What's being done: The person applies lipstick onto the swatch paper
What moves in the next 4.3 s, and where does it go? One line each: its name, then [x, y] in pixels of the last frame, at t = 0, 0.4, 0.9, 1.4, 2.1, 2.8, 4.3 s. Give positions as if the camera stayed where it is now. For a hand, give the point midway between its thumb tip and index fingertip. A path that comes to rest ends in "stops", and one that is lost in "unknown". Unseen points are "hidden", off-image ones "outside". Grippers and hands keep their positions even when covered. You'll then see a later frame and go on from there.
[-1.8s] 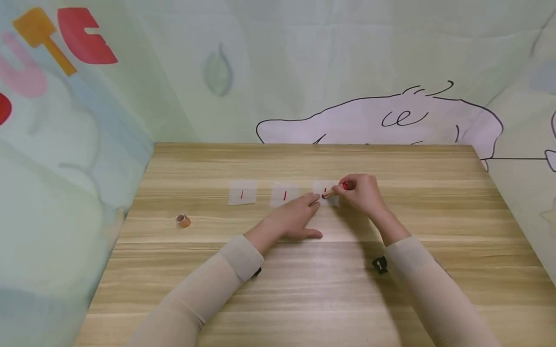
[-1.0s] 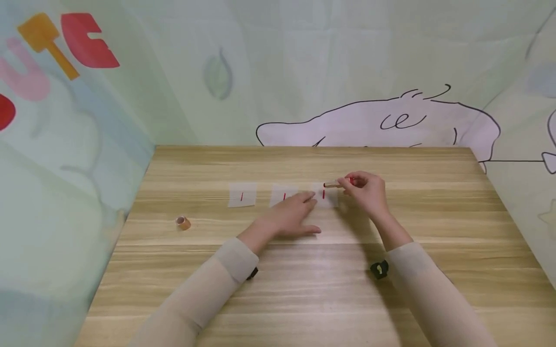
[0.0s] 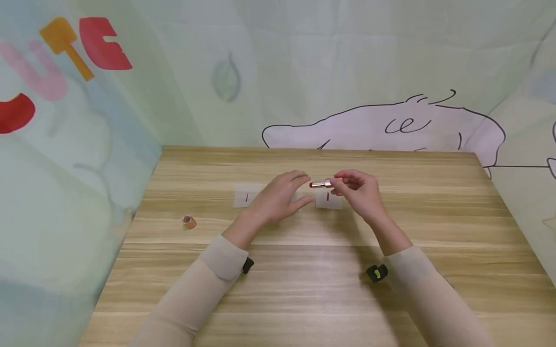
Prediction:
rose-gold lipstick tube: [327, 183] [317, 186] [311, 187] [308, 191] [308, 192] [311, 190] [315, 189]
left hand: [302, 188] [302, 190] [296, 190] [292, 193] [290, 195] [282, 193] [200, 209]
right hand: [321, 180] [311, 183] [307, 183] [302, 190] [301, 192] [303, 189] [309, 187]

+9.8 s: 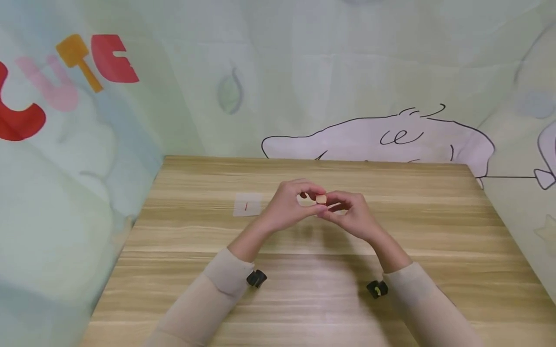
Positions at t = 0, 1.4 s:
rose-gold lipstick tube: [321, 203] [348, 204]
rose-gold lipstick cap: [321, 199] [349, 199]
left hand: [316, 201] [339, 201]
right hand: [307, 208] [332, 206]

